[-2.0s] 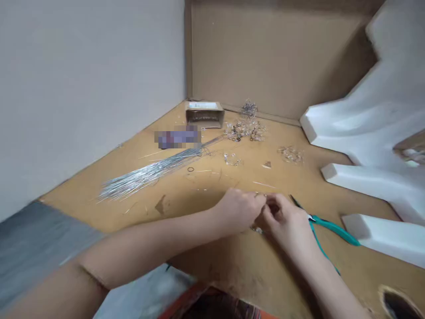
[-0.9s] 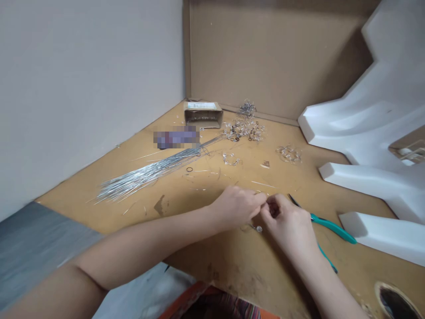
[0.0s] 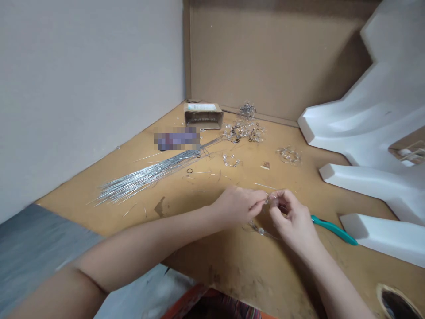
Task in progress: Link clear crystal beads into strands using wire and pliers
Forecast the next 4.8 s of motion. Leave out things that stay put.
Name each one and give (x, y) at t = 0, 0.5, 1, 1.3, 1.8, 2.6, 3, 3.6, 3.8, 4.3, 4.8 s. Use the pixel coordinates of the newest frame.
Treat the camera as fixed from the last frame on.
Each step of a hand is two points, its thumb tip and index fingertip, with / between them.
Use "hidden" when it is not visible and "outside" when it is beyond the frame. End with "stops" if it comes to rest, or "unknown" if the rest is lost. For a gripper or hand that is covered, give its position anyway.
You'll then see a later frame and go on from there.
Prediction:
wire loop with clear crystal beads: (263, 222) (263, 224) (263, 223) (262, 224) (265, 224) (261, 221) (262, 222) (258, 220) (258, 219) (253, 220) (252, 219)
left hand: (262, 202)/(259, 206) (265, 206)/(259, 208) (263, 207)/(259, 210) (261, 212)/(259, 212) (263, 211)/(263, 209) (264, 201)/(262, 206) (264, 199)/(262, 203) (268, 194)/(263, 193) (269, 195)/(265, 194) (264, 194)/(263, 195) (263, 194)/(263, 194)
right hand: (272, 204)/(271, 202) (270, 206)/(274, 204) (269, 208)/(271, 203) (267, 210)/(270, 204) (273, 205)/(272, 204) (271, 202)/(270, 202) (268, 204)/(267, 213) (269, 208)/(268, 214) (269, 207)/(268, 214) (269, 210)/(267, 204) (269, 209)/(270, 213)

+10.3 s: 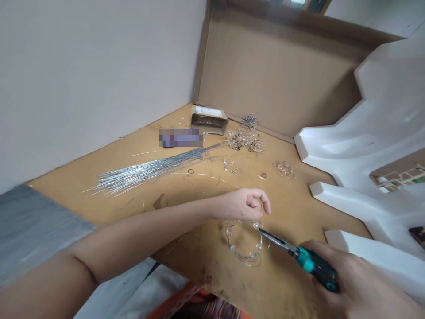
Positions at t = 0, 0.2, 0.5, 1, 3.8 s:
wire loop with clear crystal beads: (243, 241) (244, 238) (244, 240) (245, 241) (251, 249)
left hand: (261, 216)/(268, 213) (259, 215)/(267, 211) (261, 215)/(268, 213) (262, 216)/(267, 214) (274, 227)/(276, 223)

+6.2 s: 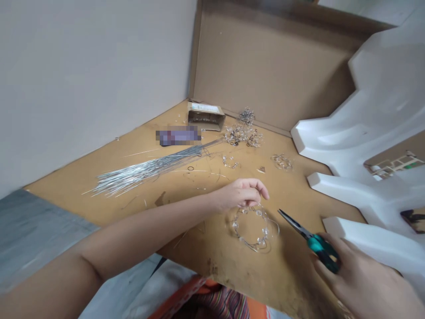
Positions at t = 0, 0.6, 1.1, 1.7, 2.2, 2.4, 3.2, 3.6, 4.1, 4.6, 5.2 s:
wire loop with clear crystal beads: (252, 228) (252, 212) (255, 200) (264, 196) (259, 199) (256, 203) (253, 208) (256, 207) (255, 213) (266, 203) (265, 204)
teal-handled pliers: hidden (292, 221) (327, 217) stops
left hand: (260, 201)/(267, 199) (261, 193)/(260, 192) (250, 176)/(249, 174) (250, 189)/(251, 187) (251, 192)/(256, 185) (252, 194)/(262, 190) (264, 190)/(268, 193) (252, 178)/(254, 181) (259, 198)/(260, 203) (262, 217)/(270, 179) (269, 232)/(261, 178)

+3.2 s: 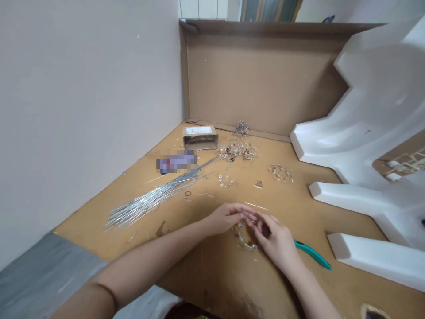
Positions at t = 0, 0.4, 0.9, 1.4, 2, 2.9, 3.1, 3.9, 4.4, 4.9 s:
wire loop with clear crystal beads: (246, 233) (249, 232) (250, 237) (260, 225) (258, 228) (265, 221) (262, 221) (261, 225) (261, 228) (261, 229)
left hand: (252, 216)/(259, 216) (242, 202)/(245, 204) (250, 222)/(253, 226) (251, 245)/(259, 202) (260, 261)/(252, 200) (258, 228)/(257, 205) (259, 229)/(257, 205) (248, 227)/(253, 227) (252, 233)/(251, 230) (259, 238)/(252, 232)
right hand: (254, 224)/(251, 214) (258, 217)/(257, 223) (254, 223)/(251, 215) (268, 212)/(263, 211) (265, 212)/(259, 212) (275, 211)/(270, 209) (273, 211)/(269, 209) (274, 220)/(265, 213) (264, 211)/(257, 210) (263, 211)/(257, 214)

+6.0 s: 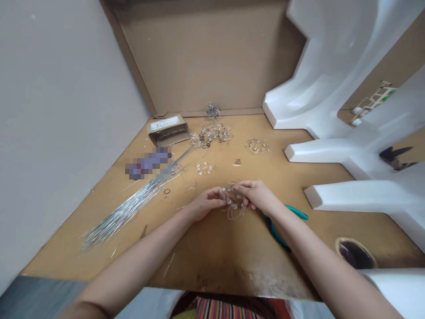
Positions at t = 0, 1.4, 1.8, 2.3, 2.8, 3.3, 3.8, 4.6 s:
wire loop with clear crystal beads: (233, 200) (235, 199) (237, 206) (226, 215) (227, 218) (227, 217) (225, 212) (227, 209)
left hand: (227, 203)/(226, 202) (229, 207)/(232, 203) (231, 218)/(230, 212) (220, 195)/(222, 195) (221, 202)/(225, 203) (223, 203)/(228, 200) (225, 198)/(228, 199) (225, 195)/(226, 199)
right hand: (235, 188)/(232, 193) (236, 186)/(234, 192) (241, 190)/(238, 191) (230, 199)/(228, 200) (236, 206)/(230, 191) (237, 205)/(230, 192) (225, 227)/(228, 183) (224, 220)/(230, 185)

